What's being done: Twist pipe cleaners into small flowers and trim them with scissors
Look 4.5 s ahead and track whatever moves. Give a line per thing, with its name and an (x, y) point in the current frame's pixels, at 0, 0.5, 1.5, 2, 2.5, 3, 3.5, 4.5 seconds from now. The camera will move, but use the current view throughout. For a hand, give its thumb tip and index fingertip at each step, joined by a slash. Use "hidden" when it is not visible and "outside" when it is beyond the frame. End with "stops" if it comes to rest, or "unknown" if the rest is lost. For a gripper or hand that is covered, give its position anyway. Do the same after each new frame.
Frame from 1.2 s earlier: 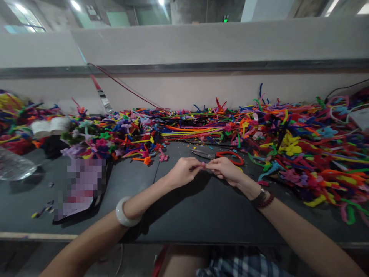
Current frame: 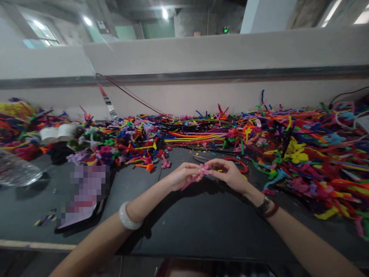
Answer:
left hand: (204, 172)/(205, 174) (206, 176)/(209, 178) (205, 169)/(207, 173) (203, 168)/(205, 162) (207, 175)/(209, 169) (202, 166)/(204, 165) (201, 166)/(210, 169) (204, 169)/(207, 165)
right hand: (208, 171)/(205, 168) (208, 172)/(208, 175) (208, 167)/(210, 170) (211, 162)/(212, 169) (209, 165)/(212, 173) (206, 176)/(204, 174) (215, 171)/(209, 169) (210, 170)/(209, 169)

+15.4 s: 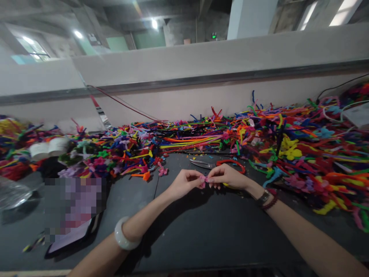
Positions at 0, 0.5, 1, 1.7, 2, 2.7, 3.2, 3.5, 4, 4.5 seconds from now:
pink pipe cleaner flower: (203, 182) (204, 182) (204, 183) (204, 184) (205, 186) (200, 178) (204, 180) (205, 183) (203, 181) (201, 172)
left hand: (207, 179)/(207, 180) (208, 181)/(208, 184) (207, 181)/(209, 183) (206, 182)/(209, 185) (208, 185)/(209, 187) (204, 175)/(204, 177) (206, 180)/(207, 180) (207, 182)/(209, 183) (206, 182)/(208, 180) (201, 172)/(204, 167)
right hand: (209, 180)/(207, 184) (209, 183)/(209, 186) (209, 182)/(208, 184) (209, 182)/(208, 183) (206, 185)/(207, 187) (205, 177)/(204, 180) (209, 179)/(207, 183) (208, 182)/(208, 182) (207, 182)/(202, 176) (207, 172)/(205, 173)

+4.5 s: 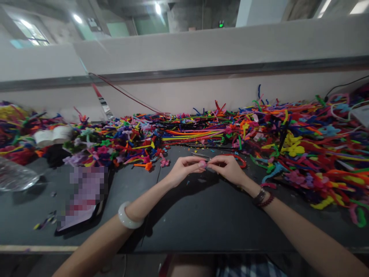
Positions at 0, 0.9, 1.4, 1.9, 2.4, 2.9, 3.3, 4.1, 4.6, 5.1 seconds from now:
pink pipe cleaner flower: (203, 165) (201, 164) (194, 154) (192, 154) (194, 153) (198, 156) stops
left hand: (202, 164)/(206, 160) (203, 169)/(205, 158) (197, 158)/(197, 152) (195, 155)/(194, 149) (194, 159)/(197, 150) (197, 163)/(202, 155) (199, 163)/(203, 156) (198, 160)/(201, 157) (198, 160)/(202, 158) (199, 161)/(203, 160)
right hand: (209, 165)/(207, 166) (212, 161)/(211, 160) unknown

